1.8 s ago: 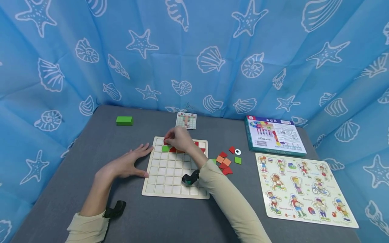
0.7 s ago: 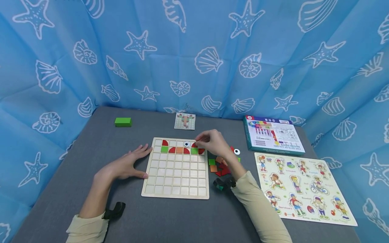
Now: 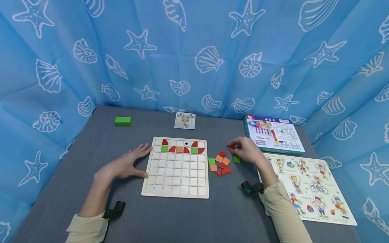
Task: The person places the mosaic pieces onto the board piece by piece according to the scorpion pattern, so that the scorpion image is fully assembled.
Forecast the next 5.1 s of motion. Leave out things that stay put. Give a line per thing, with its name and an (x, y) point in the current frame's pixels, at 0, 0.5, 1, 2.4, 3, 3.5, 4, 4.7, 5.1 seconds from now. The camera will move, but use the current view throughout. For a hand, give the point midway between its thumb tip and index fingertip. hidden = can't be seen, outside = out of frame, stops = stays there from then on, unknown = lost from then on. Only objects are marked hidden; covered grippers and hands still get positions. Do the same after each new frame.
red quarter-circle tile: (231, 149) (231, 148) (210, 149) (157, 147) stops
right hand: (234, 149) (232, 151) (212, 150) (160, 149) (163, 149) (186, 151) (215, 154) (229, 160) (236, 160)

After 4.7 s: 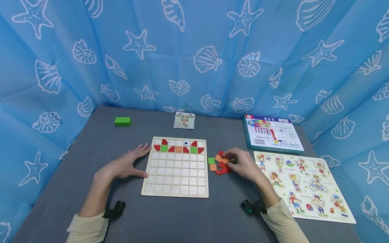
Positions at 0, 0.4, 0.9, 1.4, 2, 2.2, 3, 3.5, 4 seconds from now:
green square tile: hidden (237, 159) (238, 160) (224, 160) (189, 157) (177, 156) (171, 155) stops
right hand: (229, 159) (235, 159) (238, 160) (228, 160) (194, 159) (183, 159) (178, 156) (198, 158) (216, 159)

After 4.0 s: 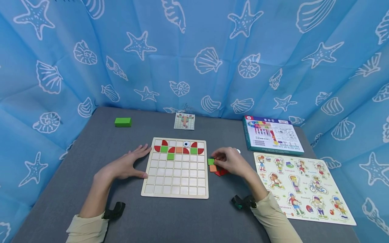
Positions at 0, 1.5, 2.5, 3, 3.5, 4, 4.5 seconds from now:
green square tile: (211, 161) (202, 157) (186, 157) stops
right hand: (216, 160) (206, 158) (192, 158) (208, 158) (235, 154) (240, 153) (235, 153)

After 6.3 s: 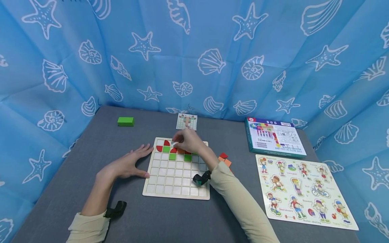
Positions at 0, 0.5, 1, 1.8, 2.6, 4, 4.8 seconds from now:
red quarter-circle tile: (223, 156) (223, 156) (223, 156) (223, 156) (224, 155) (187, 165) (187, 165)
right hand: (176, 143) (176, 143) (187, 144) (225, 156) (228, 155) (190, 165) (212, 163)

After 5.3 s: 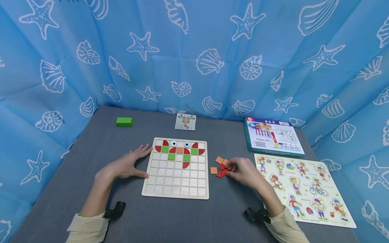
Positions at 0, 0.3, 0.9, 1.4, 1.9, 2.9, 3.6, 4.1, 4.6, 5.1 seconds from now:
red quarter-circle tile: (227, 171) (228, 171) (229, 171) (211, 167) (181, 164) (170, 164) stops
orange square tile: (219, 160) (219, 160) (219, 160) (219, 160) (219, 160) (219, 160) (219, 160) (219, 159) (218, 159) (207, 157)
right hand: (229, 171) (231, 171) (234, 172) (216, 168) (185, 167) (171, 166) (186, 162) (214, 159) (221, 159) (212, 157)

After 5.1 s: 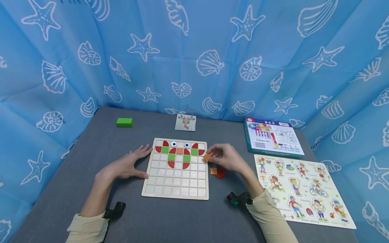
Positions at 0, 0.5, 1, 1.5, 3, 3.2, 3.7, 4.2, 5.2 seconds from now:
orange square tile: (207, 157) (185, 157) (179, 157) stops
orange square tile: (226, 162) (226, 162) (226, 162) (226, 162) (226, 161) (220, 161) (197, 165) (180, 164) (178, 165)
right hand: (212, 157) (190, 158) (183, 159) (194, 158) (229, 160) (225, 160) (202, 166) (184, 166) (211, 164)

